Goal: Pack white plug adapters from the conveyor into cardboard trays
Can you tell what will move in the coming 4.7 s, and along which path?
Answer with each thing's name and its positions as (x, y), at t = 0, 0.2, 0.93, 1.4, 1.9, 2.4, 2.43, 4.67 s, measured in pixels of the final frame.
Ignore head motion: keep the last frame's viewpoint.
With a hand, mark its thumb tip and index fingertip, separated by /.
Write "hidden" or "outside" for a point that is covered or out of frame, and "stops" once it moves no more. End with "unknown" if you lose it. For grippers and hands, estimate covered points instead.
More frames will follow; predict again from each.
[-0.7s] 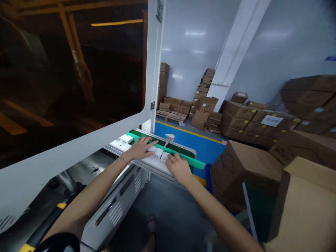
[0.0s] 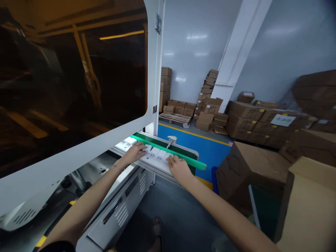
row of white plug adapters: (157, 154) (158, 154) (152, 153) (150, 153) (140, 148) hidden hidden hidden
left hand: (145, 152)/(147, 149) (146, 152)/(148, 152) (168, 164)/(172, 158) (169, 163)/(170, 162) (164, 163)/(166, 158) (169, 177)/(169, 167) (178, 187)/(178, 176) outside
right hand: (173, 165)/(167, 159) (173, 165)/(168, 160) (175, 169)/(172, 161) (177, 163)/(178, 163) (172, 163)/(170, 161) (333, 241)/(289, 197) outside unknown

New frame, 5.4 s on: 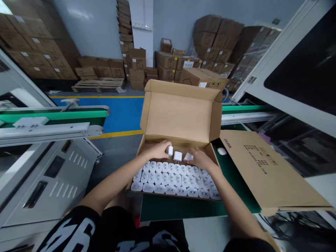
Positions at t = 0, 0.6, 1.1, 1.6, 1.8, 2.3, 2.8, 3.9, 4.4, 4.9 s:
left hand: (170, 155)/(173, 151) (167, 157)/(170, 149) (172, 157)/(169, 156) (158, 151)/(160, 144) (159, 153)/(162, 148) (168, 158)/(169, 149) (171, 172)/(165, 168) (164, 152)/(161, 144) (170, 157)/(168, 149) (171, 156)/(169, 149)
right hand: (187, 162)/(188, 153) (182, 158)/(182, 152) (190, 156)/(188, 151) (193, 158)/(191, 148) (191, 160)/(190, 153) (185, 161)/(186, 153) (180, 169)/(183, 167) (193, 159)/(194, 149) (186, 161)/(186, 153) (187, 160)/(187, 153)

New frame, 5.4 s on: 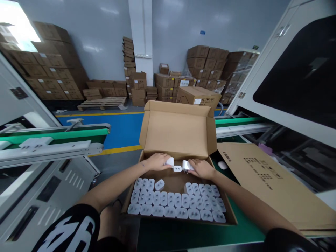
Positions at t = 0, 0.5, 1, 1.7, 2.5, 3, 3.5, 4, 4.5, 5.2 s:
row of white plug adapters: (177, 165) (158, 156) (70, 138) (47, 146) (43, 143) (43, 143) (43, 143) (43, 143) (43, 143) hidden
left hand: (171, 167)/(169, 160) (145, 161)/(146, 149) (59, 144)/(63, 135) (24, 141)/(27, 126) (31, 226)/(50, 209) (162, 186)/(155, 186) (172, 172)/(169, 163) (177, 167)/(175, 162) (166, 176)/(172, 165) (163, 170)/(166, 164)
right hand: (188, 171)/(188, 164) (171, 162)/(171, 154) (75, 142)/(83, 134) (56, 146)/(60, 140) (57, 139)/(72, 134) (184, 189)/(190, 187) (185, 178)/(188, 172) (190, 173)/(188, 167) (187, 176)/(186, 171) (199, 190)/(195, 184)

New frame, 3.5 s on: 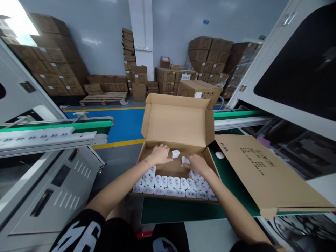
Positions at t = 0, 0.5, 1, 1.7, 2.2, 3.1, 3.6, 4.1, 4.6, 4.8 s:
left hand: (172, 158)/(169, 150) (177, 154)/(175, 150) (167, 162)/(172, 153) (164, 157)/(166, 152) (158, 170)/(154, 167) (169, 160)/(169, 150) (169, 150)/(169, 143) (174, 163)/(175, 152) (174, 162)/(172, 155) (173, 162)/(171, 156)
right hand: (184, 163)/(186, 158) (188, 160)/(187, 155) (185, 162)/(185, 158) (196, 173)/(192, 169) (195, 162)/(193, 160) (186, 162)/(187, 153) (197, 168)/(200, 168) (192, 164)/(194, 156) (183, 161)/(182, 154) (182, 162)/(182, 158)

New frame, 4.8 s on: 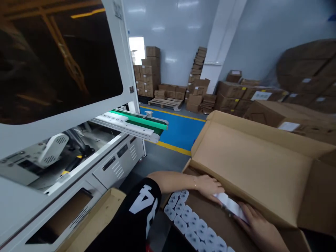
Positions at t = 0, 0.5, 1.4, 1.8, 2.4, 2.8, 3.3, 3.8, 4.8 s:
row of white plug adapters: (230, 204) (201, 170) (143, 123) stops
white plug adapter: hidden hidden hidden hidden (183, 196) (194, 201) (225, 208) (229, 211) (229, 210)
white plug adapter: hidden hidden hidden hidden hidden outside (242, 222) (241, 220) (240, 219)
left hand: (222, 206)/(219, 194) (179, 170)/(183, 159) (125, 118)/(128, 108) (100, 133)/(100, 126) (185, 199)/(186, 194) (194, 202)/(193, 197) (226, 226)/(225, 213) (187, 197)/(183, 192) (219, 208)/(222, 201)
right hand: (236, 216)/(235, 208) (203, 173)/(206, 165) (142, 117)/(145, 117) (141, 124)/(150, 122) (237, 220)/(235, 219) outside (243, 236)/(244, 221) outside (268, 250)/(252, 220)

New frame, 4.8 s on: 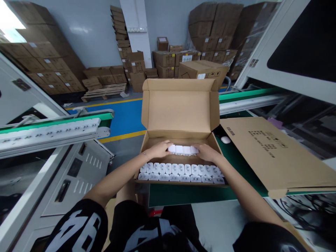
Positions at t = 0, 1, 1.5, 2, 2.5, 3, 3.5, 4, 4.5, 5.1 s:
white plug adapter: (179, 149) (180, 149) (178, 146) (176, 140) stops
white plug adapter: (186, 150) (187, 150) (185, 147) (183, 140) stops
white plug adapter: (172, 148) (171, 149) (170, 145) (169, 139) stops
white plug adapter: (194, 150) (195, 150) (192, 146) (190, 140) stops
white plug adapter: hidden (158, 148) (165, 144) (162, 139) stops
white plug adapter: hidden (204, 151) (199, 147) (197, 140) stops
white plug adapter: hidden (175, 169) (175, 169) (175, 169) (174, 147) (175, 153) stops
white plug adapter: hidden (194, 169) (194, 169) (194, 169) (185, 151) stops
white plug adapter: hidden hidden hidden hidden (168, 168) (168, 169) (163, 145) (169, 149) stops
white plug adapter: hidden hidden hidden hidden hidden (200, 172) (198, 148) (191, 151) stops
white plug adapter: hidden hidden hidden hidden hidden hidden (162, 167) (162, 167) (167, 163) (158, 147)
white plug adapter: hidden hidden hidden hidden hidden hidden (203, 170) (203, 170) (204, 151) (199, 154)
left hand: (172, 152)/(174, 147) (159, 154)/(159, 146) (164, 147)/(166, 146) (176, 155)/(174, 152) (174, 155)/(175, 147) (177, 162)/(166, 161) (161, 149)/(161, 146) (168, 154)/(168, 151) (165, 158)/(159, 160) (157, 150)/(160, 148)
right hand: (200, 154)/(192, 146) (206, 154)/(205, 149) (199, 150)/(199, 146) (190, 157)/(199, 159) (188, 157)/(187, 151) (193, 162)/(201, 164) (202, 153)/(202, 150) (195, 156)/(194, 154) (207, 154)/(204, 151) (202, 158)/(198, 151)

